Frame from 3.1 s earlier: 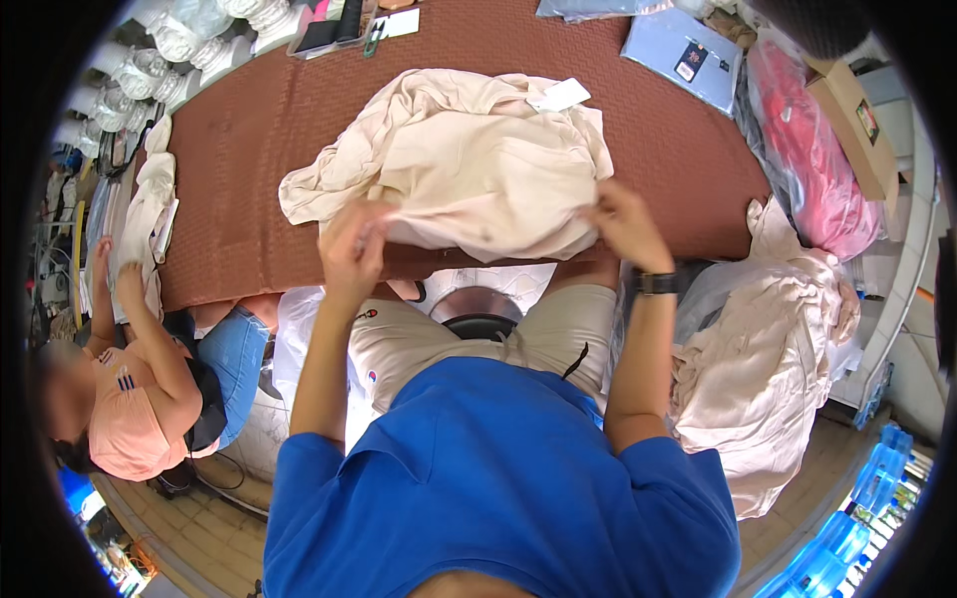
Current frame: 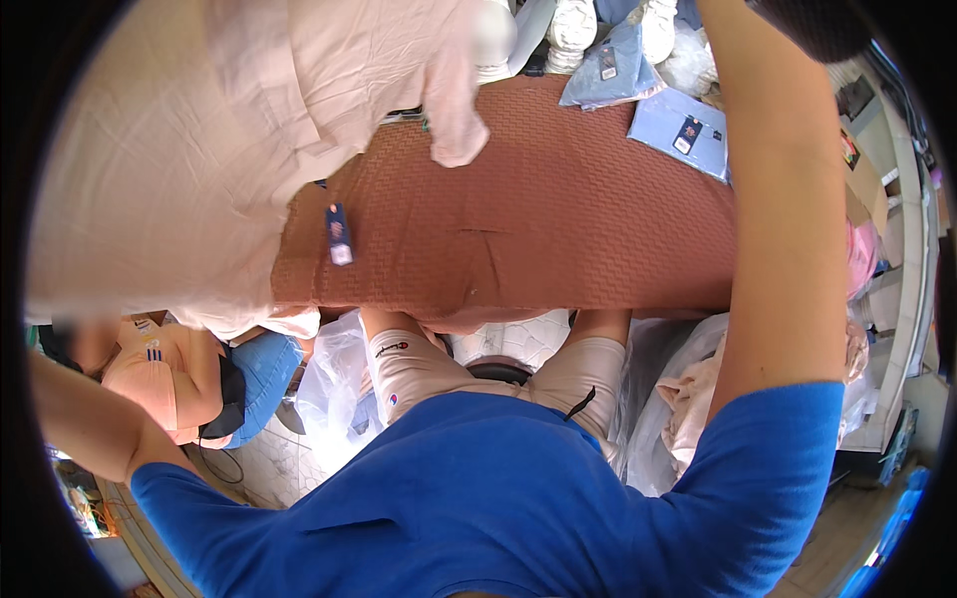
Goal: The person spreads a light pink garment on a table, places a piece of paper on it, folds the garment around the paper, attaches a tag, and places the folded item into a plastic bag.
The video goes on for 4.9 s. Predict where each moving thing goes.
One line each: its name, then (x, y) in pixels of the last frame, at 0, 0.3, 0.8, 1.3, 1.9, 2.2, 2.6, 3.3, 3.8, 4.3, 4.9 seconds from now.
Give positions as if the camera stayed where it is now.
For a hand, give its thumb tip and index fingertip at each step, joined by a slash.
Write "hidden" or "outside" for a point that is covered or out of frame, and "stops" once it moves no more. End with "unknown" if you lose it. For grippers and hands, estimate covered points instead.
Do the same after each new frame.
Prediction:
light pink long-sleeved shirt: (224, 149) (525, 123) (531, 226) (532, 233) (521, 239) (544, 245) (536, 247) (536, 240) (535, 245) (530, 248) (530, 234)
right hand: outside outside (684, 176)/(702, 172) (685, 262)/(698, 270) (632, 160)/(644, 167) (675, 133)/(691, 135) (690, 149)/(702, 139) (701, 242)/(712, 251) (683, 289)/(705, 307) (702, 291)/(716, 297) (610, 173)/(637, 162)

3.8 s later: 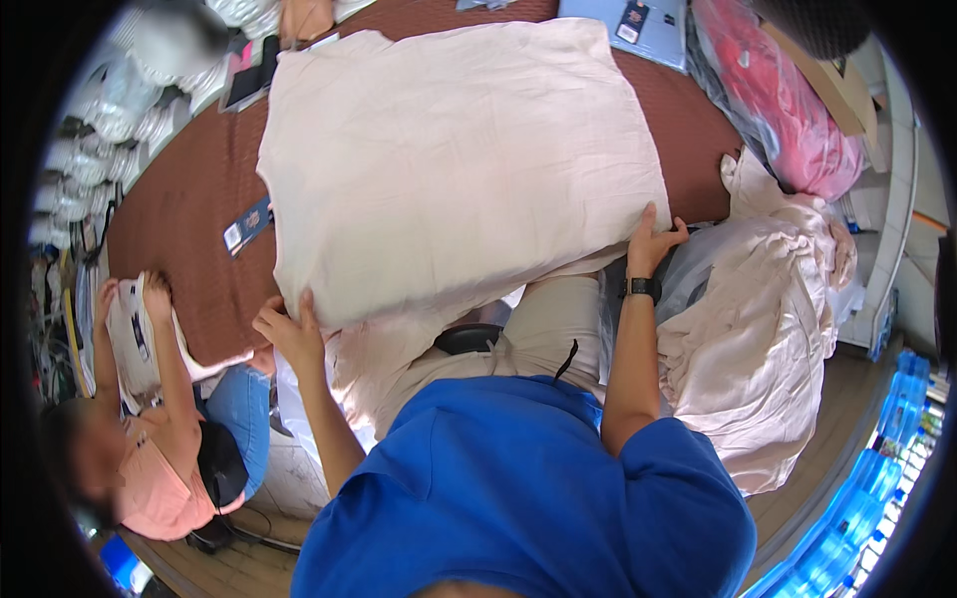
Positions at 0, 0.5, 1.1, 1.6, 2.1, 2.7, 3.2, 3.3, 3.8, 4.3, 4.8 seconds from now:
sheet of paper: hidden hidden hidden hidden hidden (887, 308) (618, 120) (541, 148) (469, 217) (479, 212) (480, 210)
clear plastic bag: hidden hidden hidden hidden hidden (886, 304) (597, 114) (514, 153) (439, 226) (445, 240) (435, 242)
left hand: (307, 294)/(286, 302) (295, 318)/(284, 328) (342, 144)/(327, 116) unknown
right hand: (652, 203)/(679, 217) (675, 204)/(693, 208) (538, 77)/(570, 57) (815, 145)/(815, 141) (826, 314)/(827, 320) (902, 307)/(904, 318) (735, 53)/(722, 45) (626, 63)/(613, 55) (406, 174)/(387, 164) (392, 193)/(370, 181) (386, 200)/(372, 182)

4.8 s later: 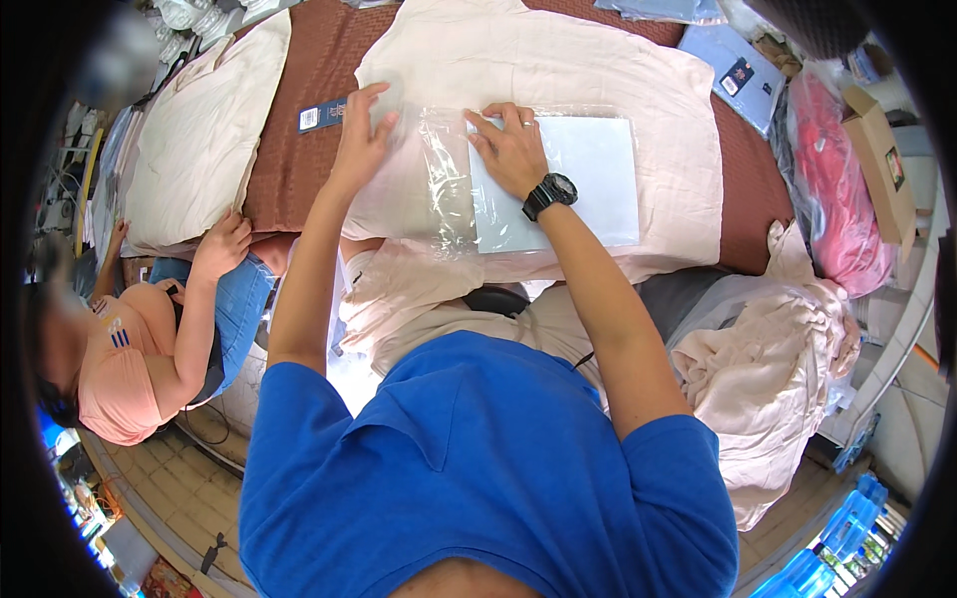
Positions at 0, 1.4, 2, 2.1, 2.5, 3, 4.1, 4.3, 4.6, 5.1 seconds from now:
sheet of paper: (559, 179) (556, 178) (555, 179) (556, 179) (532, 182) (536, 154) (493, 152) (528, 125) (478, 62) (447, 121)
clear plastic bag: (508, 191) (504, 195) (499, 196) (500, 194) (507, 186) (534, 164) (774, 247) (771, 232) stops
left hand: (398, 117)/(402, 94) (404, 206)/(417, 200) (399, 242)/(403, 238) (380, 239)/(380, 234) (432, 170)/(422, 148) (474, 153)/(465, 161) (415, 160)/(416, 157) (428, 126)/(430, 117) (360, 79)/(377, 55) (361, 140)/(367, 117)
right hand: (476, 137)/(469, 116) (474, 138)/(468, 116) (472, 139)/(467, 118) (473, 139)/(467, 117) (590, 117)/(615, 99) (643, 127)/(653, 125) (799, 257)/(802, 258) (770, 141)/(758, 153) (615, 60)/(597, 47) (529, 124)/(530, 103)

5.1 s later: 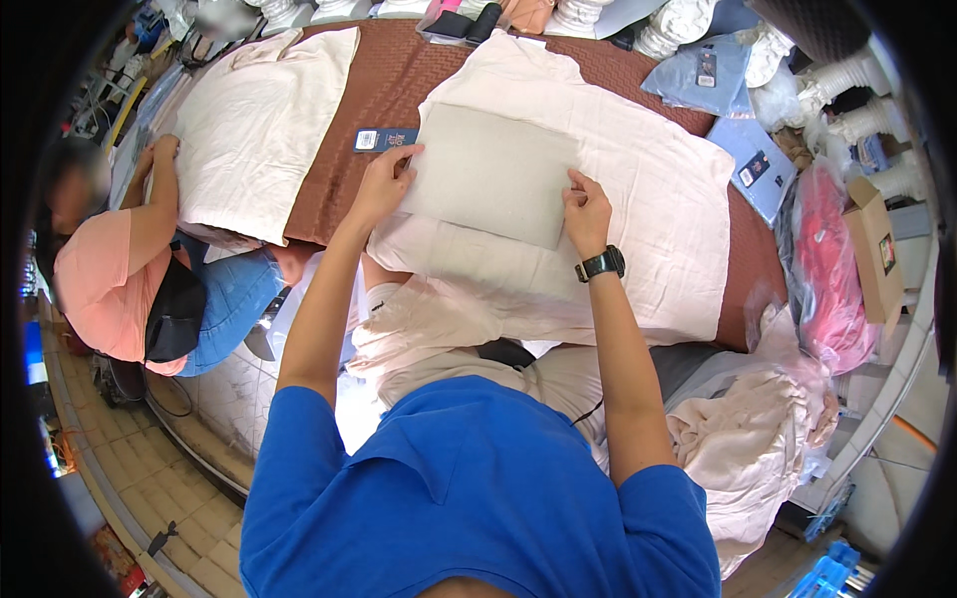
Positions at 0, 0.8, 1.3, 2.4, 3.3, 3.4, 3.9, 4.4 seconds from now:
light pink long-sleeved shirt: (613, 179) (613, 179) (613, 179) (613, 179) (613, 179) (572, 233) (574, 162) (580, 191)
left hand: (409, 173)/(418, 152) (404, 181)/(407, 152) (403, 184)/(403, 154) (411, 174)/(416, 144) (447, 192)/(471, 175) (447, 194)/(471, 182) (449, 159)/(459, 160) (436, 160)/(437, 141)
right hand: (565, 191)/(569, 171) (492, 210)/(499, 179) unknown

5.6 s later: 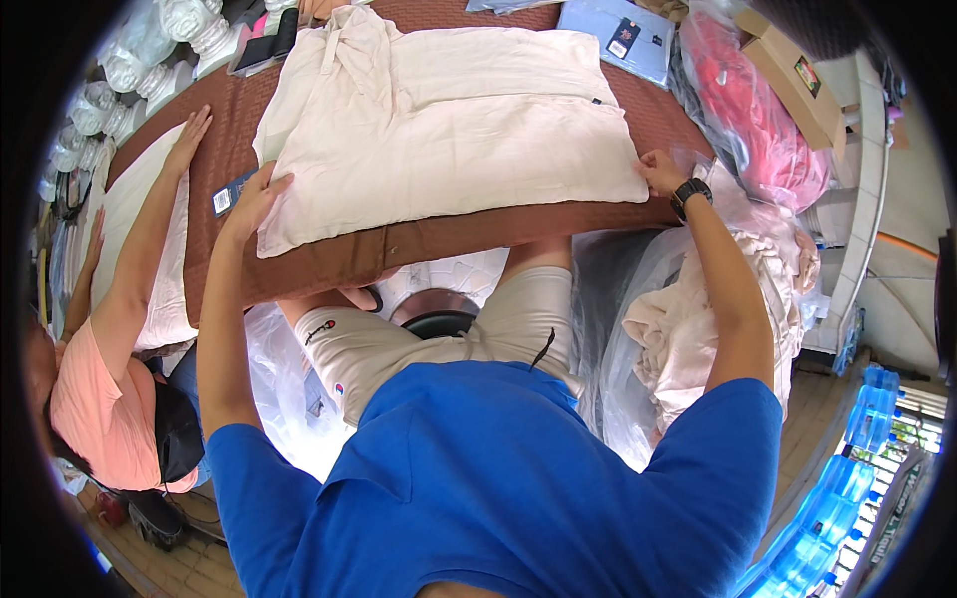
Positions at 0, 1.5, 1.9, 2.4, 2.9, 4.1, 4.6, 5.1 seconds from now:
light pink long-sleeved shirt: (456, 135) (456, 134) (450, 135) (432, 128) (407, 124) (415, 119) (418, 109) (433, 138)
left hand: (293, 174)/(293, 164) (292, 175)/(291, 165) (293, 173)/(292, 162) (295, 176)/(283, 173) (293, 178)/(277, 168) (291, 134)/(283, 128) (304, 167)/(302, 157) (321, 175)/(322, 166)
right hand: (635, 165)/(641, 166) (624, 162)/(623, 164) (638, 187)/(645, 175) (514, 127)/(512, 114) (396, 181)/(385, 153) (382, 177)/(367, 139) (380, 174)/(370, 143) (374, 8)/(387, 3)

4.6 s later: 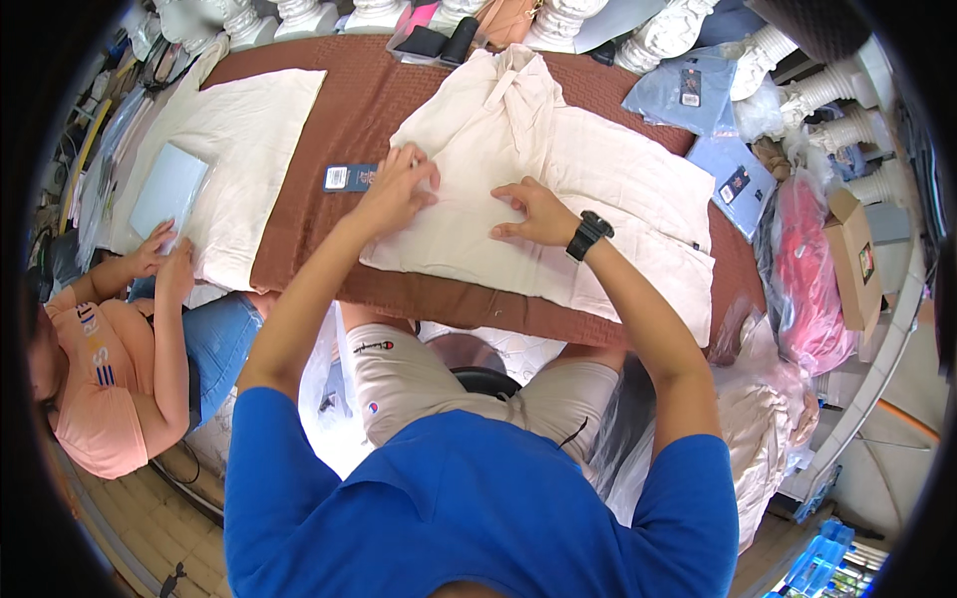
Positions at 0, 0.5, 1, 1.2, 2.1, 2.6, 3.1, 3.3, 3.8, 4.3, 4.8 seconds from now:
light pink long-sleeved shirt: (541, 176) (538, 198) (550, 201) (530, 201) (567, 224) (571, 216) (562, 206) (563, 203) (551, 198) (544, 234) (560, 238)
left hand: (429, 189)/(433, 178) (448, 207)/(452, 199) (438, 204)/(448, 198) (430, 210)/(439, 203) (414, 205)/(428, 174) (408, 207)/(428, 177) (412, 212)/(432, 206) (427, 212)/(434, 205) (438, 210)/(442, 181) (434, 208)/(431, 184) (431, 205)/(426, 184)
right hand: (500, 232)/(498, 195) (539, 59)/(550, 59) (536, 59)/(543, 50) (505, 58)/(521, 59) (569, 313)/(580, 316) (611, 278)/(619, 258) (611, 256)/(622, 239) (599, 217)/(611, 209) (535, 81)/(555, 74) (665, 199)/(653, 179) (718, 229)/(715, 217)

